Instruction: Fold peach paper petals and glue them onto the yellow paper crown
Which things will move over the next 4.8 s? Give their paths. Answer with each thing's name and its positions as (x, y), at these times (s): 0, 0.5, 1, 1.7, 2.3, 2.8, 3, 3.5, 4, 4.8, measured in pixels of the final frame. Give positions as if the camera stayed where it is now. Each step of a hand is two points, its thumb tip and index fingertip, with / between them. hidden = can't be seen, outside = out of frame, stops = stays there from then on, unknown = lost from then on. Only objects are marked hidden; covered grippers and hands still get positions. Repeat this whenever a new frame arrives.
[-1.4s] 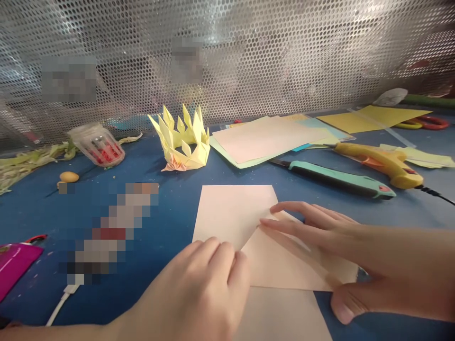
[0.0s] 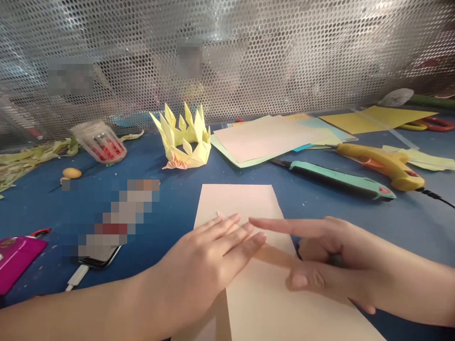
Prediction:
folded peach paper: (274, 298) (277, 306) (265, 275) (249, 263) (257, 268) (259, 270) (260, 269) (261, 271) (259, 269) (255, 262)
left hand: (232, 256)/(261, 239) (256, 337)/(276, 247) (257, 269)/(265, 239) (260, 278)/(246, 211) (253, 277)/(265, 239) (253, 281)/(269, 239) (253, 284)/(270, 239) (244, 273)/(274, 239) (255, 289)/(271, 237) (249, 274)/(269, 233)
right hand: (291, 282)/(250, 222) outside/(260, 306) (277, 264)/(258, 256) (275, 267)/(251, 273) (273, 267)/(253, 269) (291, 277)/(270, 295) (294, 289)/(273, 297) (304, 283)/(277, 303) (287, 289)/(270, 300) (271, 296)/(245, 280)

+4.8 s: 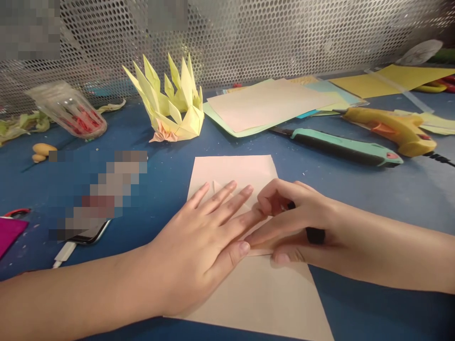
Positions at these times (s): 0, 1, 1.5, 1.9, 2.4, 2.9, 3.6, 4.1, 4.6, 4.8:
folded peach paper: (252, 231) (251, 225) (249, 220) (250, 224) (252, 224) (251, 224) (251, 221) (254, 225) stops
left hand: (246, 243)/(269, 202) (245, 243)/(271, 215) (238, 243)/(271, 227) (228, 245)/(265, 238) (228, 246)/(260, 235) (229, 246)/(271, 239) (224, 241)/(273, 240) (231, 262)/(264, 264) (213, 255)/(235, 280) (207, 250)/(222, 271)
right hand: (269, 262)/(241, 248) (268, 242)/(256, 253) (268, 256)/(258, 255) unknown

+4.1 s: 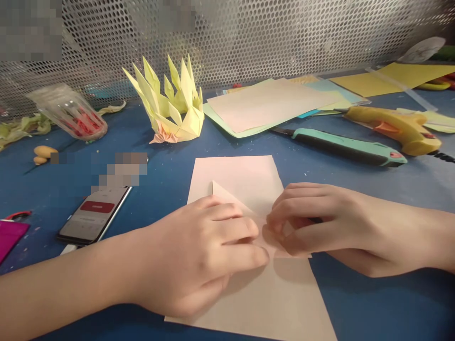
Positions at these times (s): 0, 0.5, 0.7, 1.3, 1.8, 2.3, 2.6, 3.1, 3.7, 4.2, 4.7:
folded peach paper: (256, 227) (254, 230) (254, 230) (249, 230) (256, 217) (267, 244) (261, 252) (253, 240) (243, 202) (234, 217) (236, 218)
teal and black utility knife: (343, 146) (343, 146) (343, 146) (343, 146) (343, 146) (343, 146) (343, 146) (343, 146) (328, 141) (319, 136) (312, 174)
left hand: (233, 266)/(266, 268) (214, 259)/(237, 284) (208, 253)/(224, 275) (207, 261)/(200, 258) (240, 244)/(245, 197) (258, 259)/(242, 232) (260, 255)/(242, 238) (248, 220)/(257, 202) (239, 251)/(232, 261) (229, 222)/(241, 207) (231, 216)/(230, 228)
right hand: (314, 228)/(301, 263) (312, 230)/(295, 265) (314, 230)/(299, 265) (299, 229)/(287, 247) (276, 223)/(266, 216) (284, 236)/(257, 202) (292, 242)/(262, 212) (284, 219)/(276, 181) (306, 146)/(314, 141) (318, 128)/(301, 135) (314, 164)/(290, 172)

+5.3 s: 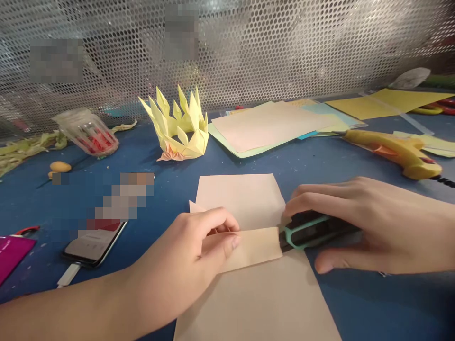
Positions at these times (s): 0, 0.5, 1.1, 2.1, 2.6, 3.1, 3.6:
folded peach paper: (240, 248) (252, 267) (242, 290) (235, 255) stops
teal and black utility knife: (316, 229) (303, 217) (303, 218) (299, 221) (297, 224) (298, 230) (298, 232)
left hand: (235, 236)/(235, 251) (236, 259)/(276, 259) (244, 254)/(227, 264) (230, 231)/(212, 259) (223, 228)/(232, 234) (226, 229)/(236, 242) (227, 226)/(238, 239)
right hand: (309, 254)/(290, 228) (302, 240)/(274, 224) (305, 238)/(273, 219) (302, 240)/(272, 216) (299, 244)/(269, 221) (298, 250)/(271, 228) (294, 252)/(268, 230)

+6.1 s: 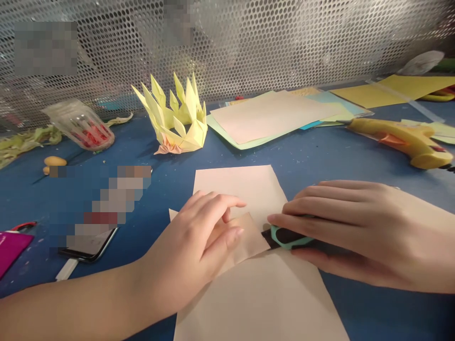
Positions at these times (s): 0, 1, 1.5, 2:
folded peach paper: (238, 246) (236, 267) stops
left hand: (231, 222)/(245, 211) (235, 232)/(229, 252) (230, 231)/(229, 251) (231, 232)/(229, 250)

